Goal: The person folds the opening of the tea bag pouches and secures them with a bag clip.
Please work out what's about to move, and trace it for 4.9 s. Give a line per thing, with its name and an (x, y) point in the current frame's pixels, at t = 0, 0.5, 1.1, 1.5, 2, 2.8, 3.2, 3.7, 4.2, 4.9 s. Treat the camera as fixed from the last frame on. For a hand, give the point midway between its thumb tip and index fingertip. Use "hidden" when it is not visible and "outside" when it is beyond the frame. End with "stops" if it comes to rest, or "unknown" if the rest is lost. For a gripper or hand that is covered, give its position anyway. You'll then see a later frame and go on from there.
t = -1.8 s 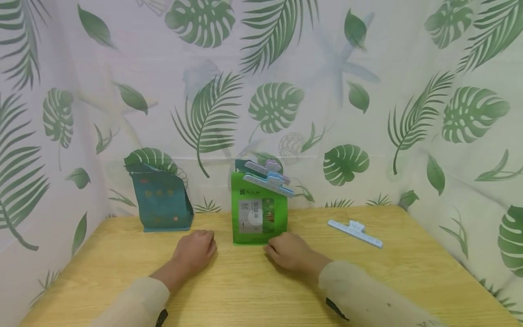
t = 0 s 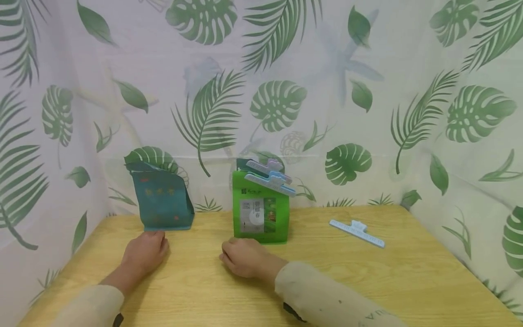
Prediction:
teal tea pouch: (163, 198) (163, 198) (163, 198) (163, 198) (165, 201) (167, 207) (173, 212) (179, 218) (181, 221) (189, 227)
left hand: (179, 235) (167, 230) (163, 227) (164, 222) (166, 224) (169, 228) (172, 232) (177, 235) (179, 236) (186, 248)
right hand: (236, 249) (223, 236) (214, 229) (216, 225) (218, 230) (218, 232) (219, 233) (222, 235) (226, 239) (234, 247)

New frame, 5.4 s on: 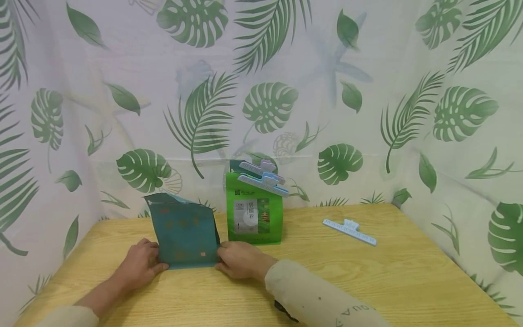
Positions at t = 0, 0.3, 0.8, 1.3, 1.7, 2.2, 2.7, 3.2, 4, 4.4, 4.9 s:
teal tea pouch: (185, 233) (186, 235) (190, 239) (196, 242) (203, 240) (217, 239) (226, 238) (235, 236) (252, 234) (257, 233) (258, 232)
left hand: (181, 255) (184, 258) (189, 261) (196, 262) (204, 261) (213, 259) unknown
right hand: (231, 256) (234, 257) (238, 260) (244, 263) (252, 264) (261, 263) unknown

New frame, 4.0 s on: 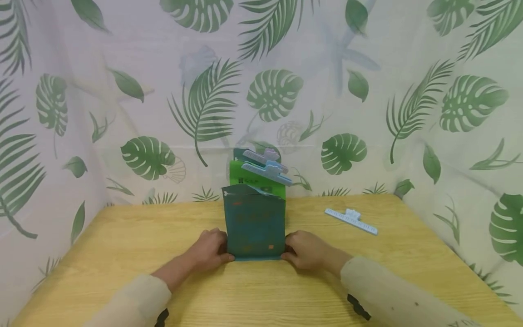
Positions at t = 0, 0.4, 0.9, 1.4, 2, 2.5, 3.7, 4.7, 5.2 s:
left hand: (242, 247) (247, 244) (249, 243) (249, 244) (243, 206) (271, 183) (274, 190) stops
right hand: (292, 249) (296, 245) (296, 242) (298, 241) (298, 212) (293, 191) (286, 198) (300, 194) (336, 197)

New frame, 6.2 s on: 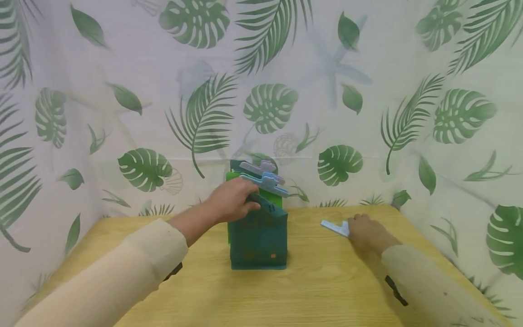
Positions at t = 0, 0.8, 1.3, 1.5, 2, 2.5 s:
light blue bag clip: (346, 231) (341, 233) (323, 217) (318, 211) (311, 214) (298, 215)
right hand: (352, 227) (339, 220) (324, 207) (322, 203) (319, 206) (309, 208)

